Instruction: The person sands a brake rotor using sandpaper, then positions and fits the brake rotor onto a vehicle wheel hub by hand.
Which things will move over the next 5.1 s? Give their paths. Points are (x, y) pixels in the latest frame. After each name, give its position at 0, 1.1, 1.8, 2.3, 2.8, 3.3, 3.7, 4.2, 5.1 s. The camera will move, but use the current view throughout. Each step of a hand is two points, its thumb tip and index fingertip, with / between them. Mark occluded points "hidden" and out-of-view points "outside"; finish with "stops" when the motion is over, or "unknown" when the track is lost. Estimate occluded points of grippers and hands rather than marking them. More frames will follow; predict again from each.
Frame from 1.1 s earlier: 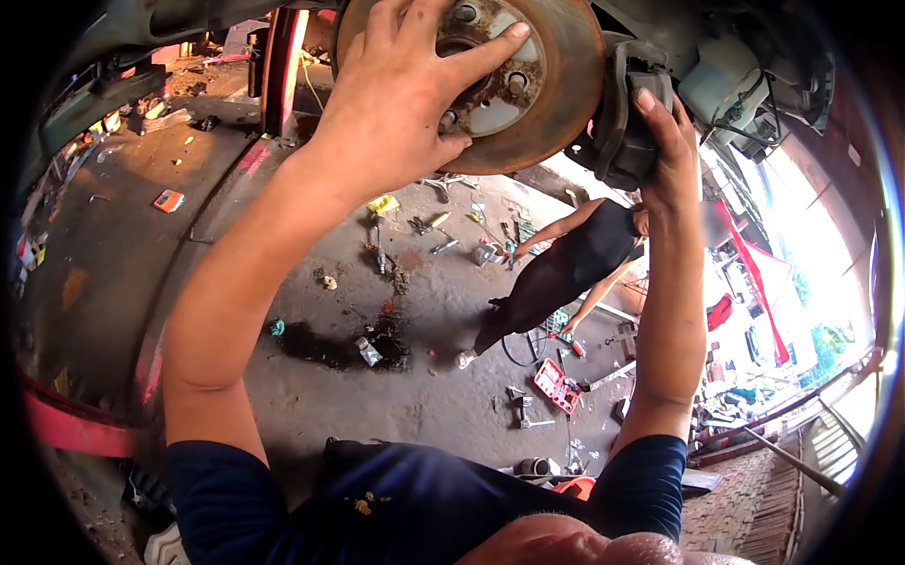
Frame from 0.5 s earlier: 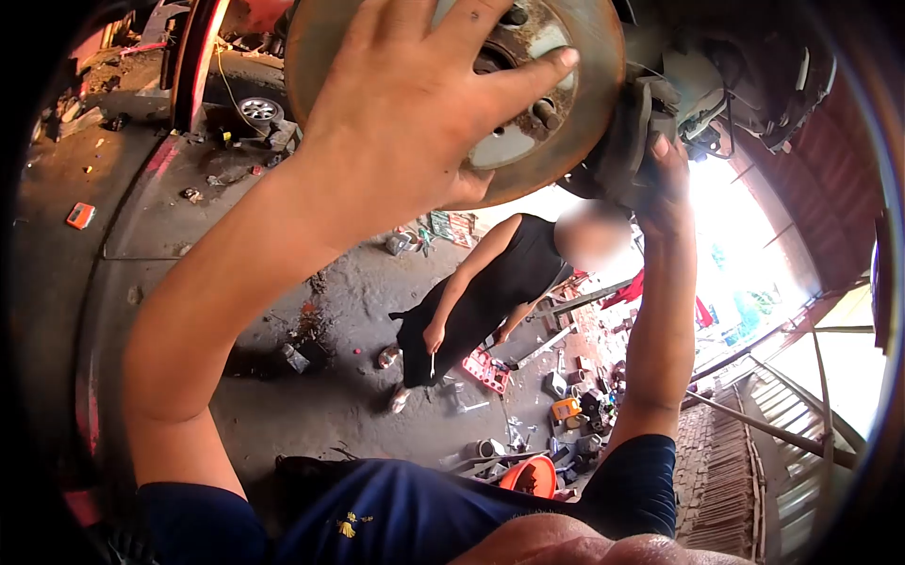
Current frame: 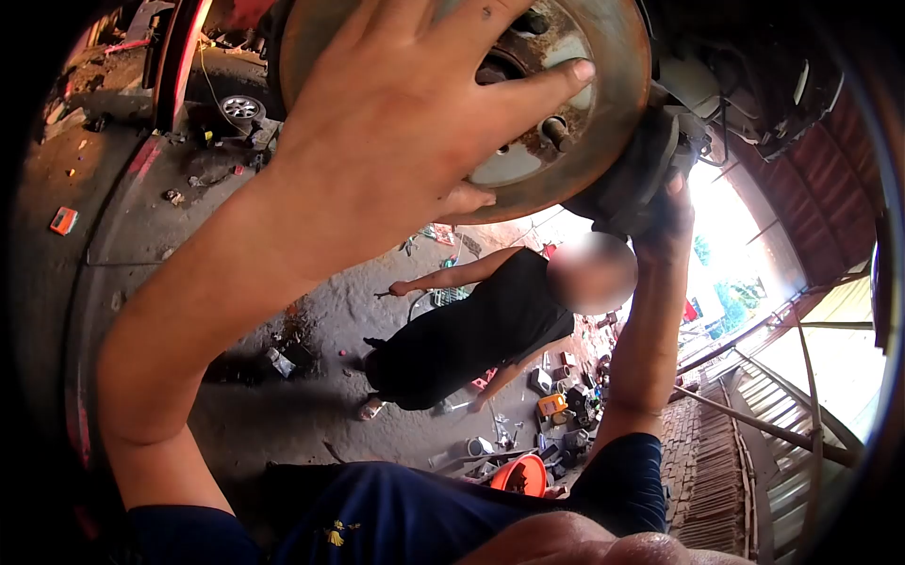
rusty brake rotor: (467, 73) (481, 53) (488, 49) (485, 70) (488, 68) (489, 74) (484, 77) (475, 91) (543, 113)
dark metal brake caliper: (643, 169) (621, 190) (629, 181) (635, 163) (618, 156) (604, 157) (596, 155) (601, 156) (485, 139)
left hand: (477, 119)/(545, 63) (474, 144)/(588, 78) (409, 143)/(546, 61) (453, 133)/(544, 73) (503, 146)/(590, 98) (514, 151)/(598, 109) (517, 154)/(595, 113) (511, 155)/(588, 114) (468, 175)/(595, 109)
right hand: (672, 172)/(625, 108) (657, 213)/(634, 138) (670, 192)/(650, 121) (663, 167)/(651, 99) (641, 161)/(618, 82) (629, 170)/(601, 83) (623, 169)/(600, 88) (630, 164)/(597, 89) (520, 136)/(509, 96)

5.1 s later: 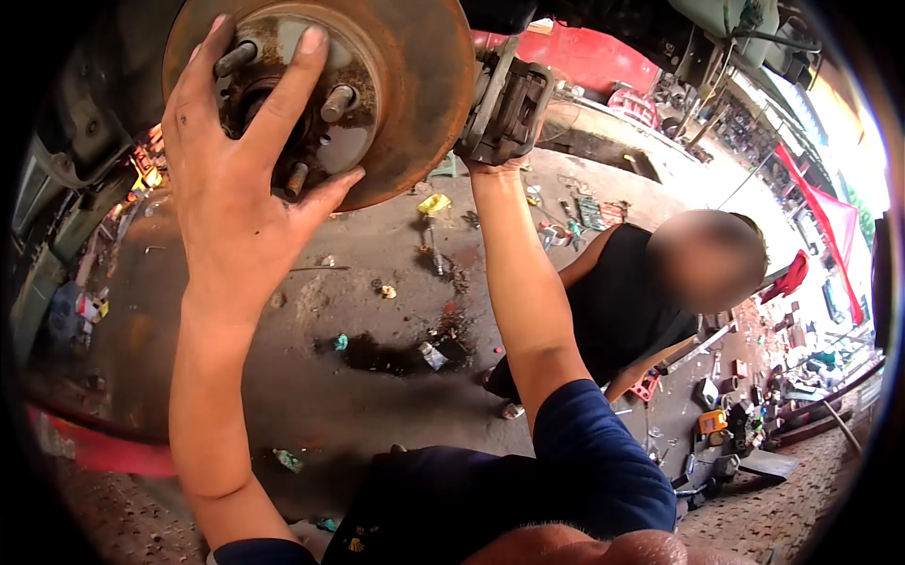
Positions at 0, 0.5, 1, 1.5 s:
rusty brake rotor: (318, 82) (330, 81) (338, 79) (320, 86)
dark metal brake caliper: (506, 107) (474, 113) (456, 127) (454, 121)
left hand: (324, 169)/(335, 39) (345, 168)/(341, 35) (350, 178)/(326, 35) (346, 182)/(299, 41)
right hand: (547, 90)/(511, 51) (516, 92)/(483, 60) (500, 108)/(459, 92) (462, 125)/(448, 124)

